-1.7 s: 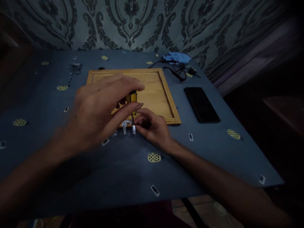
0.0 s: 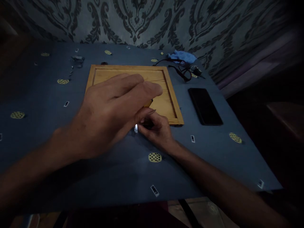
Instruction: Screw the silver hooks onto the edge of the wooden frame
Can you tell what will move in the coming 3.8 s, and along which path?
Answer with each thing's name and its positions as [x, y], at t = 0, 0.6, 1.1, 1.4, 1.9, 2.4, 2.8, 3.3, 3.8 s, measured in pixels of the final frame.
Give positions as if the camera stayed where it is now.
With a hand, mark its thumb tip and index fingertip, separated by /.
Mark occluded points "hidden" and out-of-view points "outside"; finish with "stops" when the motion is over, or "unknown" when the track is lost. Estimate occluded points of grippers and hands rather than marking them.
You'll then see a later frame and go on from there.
yellow and black screwdriver: [148, 104] [146, 104] [142, 101] [141, 99] [136, 98] [135, 94] [136, 96] [143, 101] [143, 101]
left hand: [144, 101]/[158, 91] [145, 106]/[161, 90] [152, 108]/[145, 100] [151, 107]/[143, 101] [139, 102]/[146, 86] [138, 100]/[146, 80] [140, 103]/[146, 82] [146, 108]/[149, 95] [143, 106]/[163, 90]

